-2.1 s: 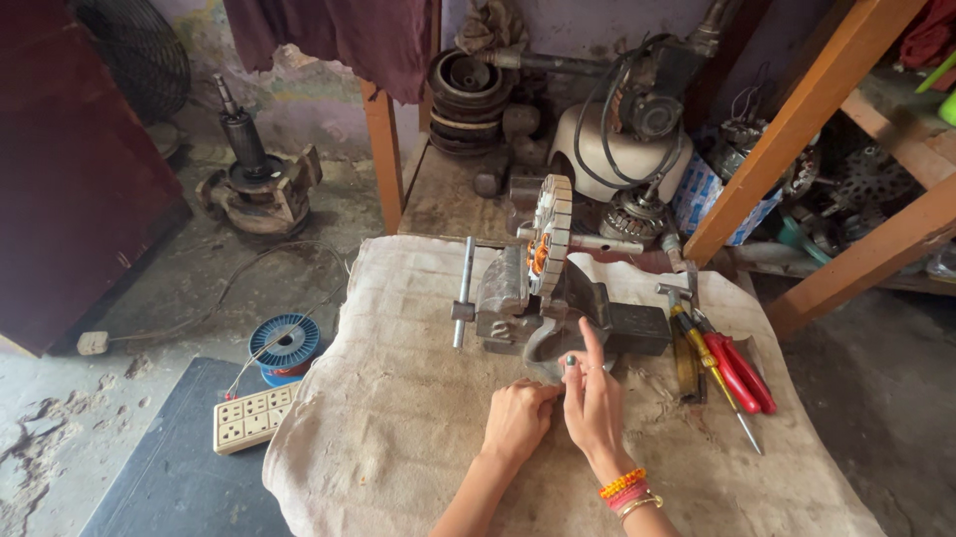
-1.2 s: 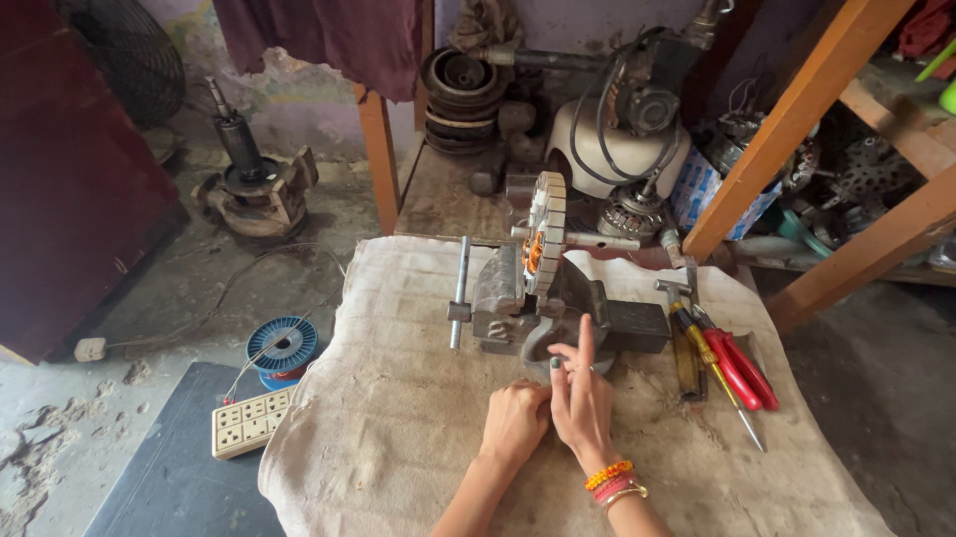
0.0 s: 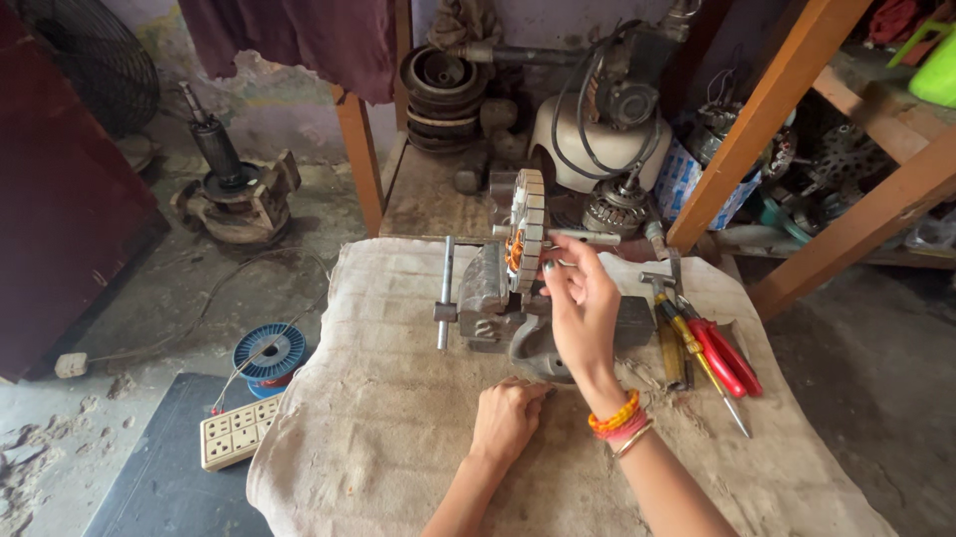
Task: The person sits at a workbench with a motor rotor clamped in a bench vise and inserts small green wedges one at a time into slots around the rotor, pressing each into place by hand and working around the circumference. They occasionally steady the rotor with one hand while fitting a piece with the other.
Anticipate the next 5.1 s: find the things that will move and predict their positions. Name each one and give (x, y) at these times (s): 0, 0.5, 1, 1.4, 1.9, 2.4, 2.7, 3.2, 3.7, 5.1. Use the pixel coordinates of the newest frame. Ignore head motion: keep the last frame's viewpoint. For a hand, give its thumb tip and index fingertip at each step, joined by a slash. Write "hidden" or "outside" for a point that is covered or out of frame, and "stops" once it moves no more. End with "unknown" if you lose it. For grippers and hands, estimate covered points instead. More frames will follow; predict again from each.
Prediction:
thin copper wire: hidden (549, 255) (542, 261) (551, 254) (545, 258) (542, 267) (540, 275) (542, 273) (547, 246) (530, 261)
left hand: (532, 401)/(547, 386) (516, 409)/(531, 396) (518, 427)/(532, 416) (516, 435)/(537, 419) (517, 434)/(537, 419) (520, 436)/(537, 421) (521, 436)/(536, 421) (519, 436)/(536, 421) (529, 425)/(534, 408) (510, 265)/(521, 253)
right hand: (549, 269)/(552, 242) (552, 266)/(548, 252) (547, 269)/(541, 254) (560, 266)/(552, 256) (552, 263)/(546, 257) (546, 278)/(546, 260) (543, 283)/(546, 262) (551, 279)/(544, 259) (558, 260)/(549, 241) (568, 290)/(534, 256)

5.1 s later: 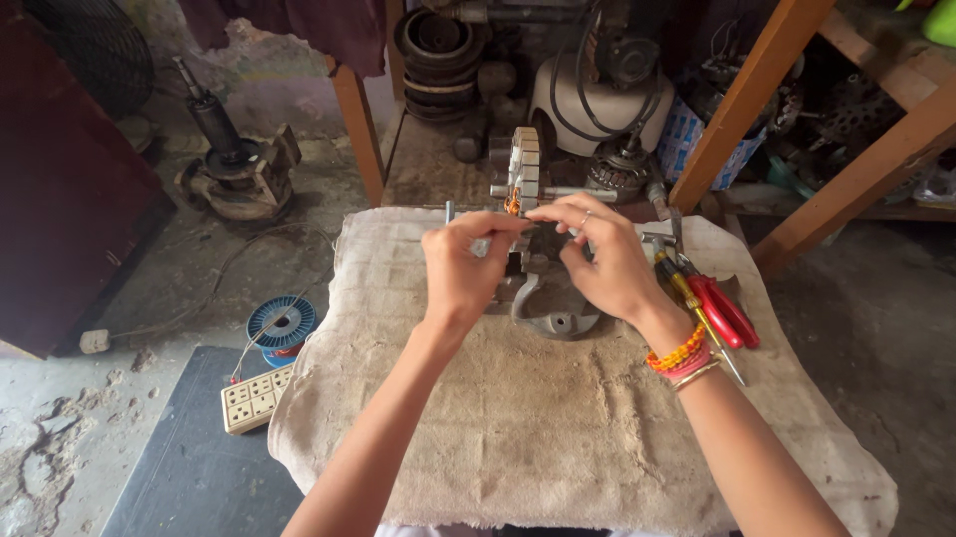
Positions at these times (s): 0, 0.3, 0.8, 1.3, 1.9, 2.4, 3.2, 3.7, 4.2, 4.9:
thin copper wire: (529, 222) (526, 216) (498, 244) (536, 232) (556, 198) (547, 249) (513, 242) (527, 249) (543, 273) (499, 225)
left hand: (510, 227)/(520, 215) (492, 219)/(501, 207) (475, 199)/(482, 187) (479, 184)/(484, 174) (499, 190)/(497, 184) (521, 250)/(542, 222) (501, 223)/(507, 208) (520, 227)/(530, 215) (529, 252)/(537, 238) (496, 221)/(503, 225)
right hand: (567, 250)/(532, 218) (583, 246)/(552, 221) (538, 259)/(515, 260) (549, 247)/(547, 234) (604, 202)/(582, 191) (594, 272)/(565, 252) (553, 264)/(518, 262) (545, 284)/(520, 281) (564, 240)/(539, 216) (574, 225)/(546, 210)

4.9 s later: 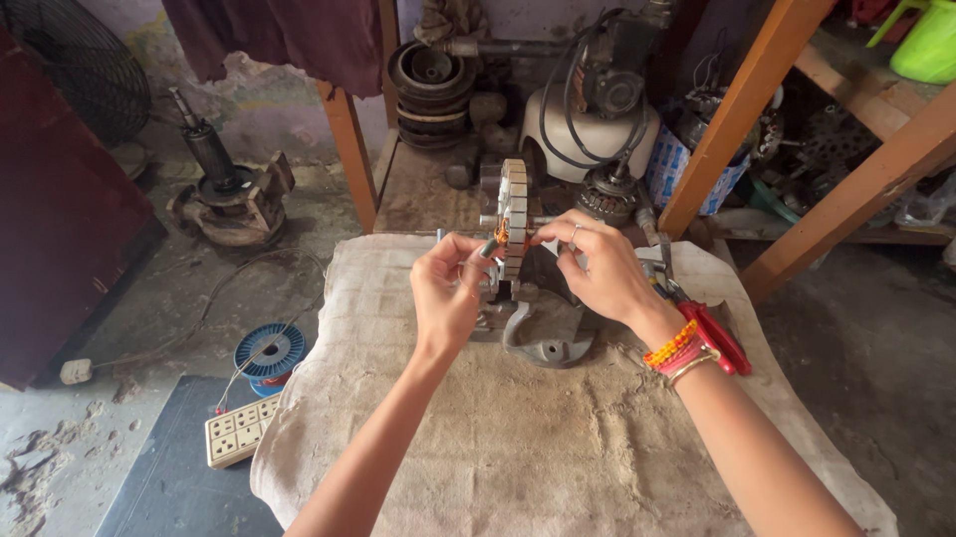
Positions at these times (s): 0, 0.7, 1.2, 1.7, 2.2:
thin copper wire: (490, 252) (489, 246) (477, 237) (486, 248) (532, 214)
left hand: (487, 248)/(494, 252) (465, 245)/(474, 248) (456, 232)/(460, 240) (479, 221)/(481, 231) (493, 212)/(486, 209)
right hand: (564, 252)/(536, 237) (568, 265)/(534, 233) (562, 266)/(545, 228) (486, 290)/(493, 233) (560, 207)/(559, 196)

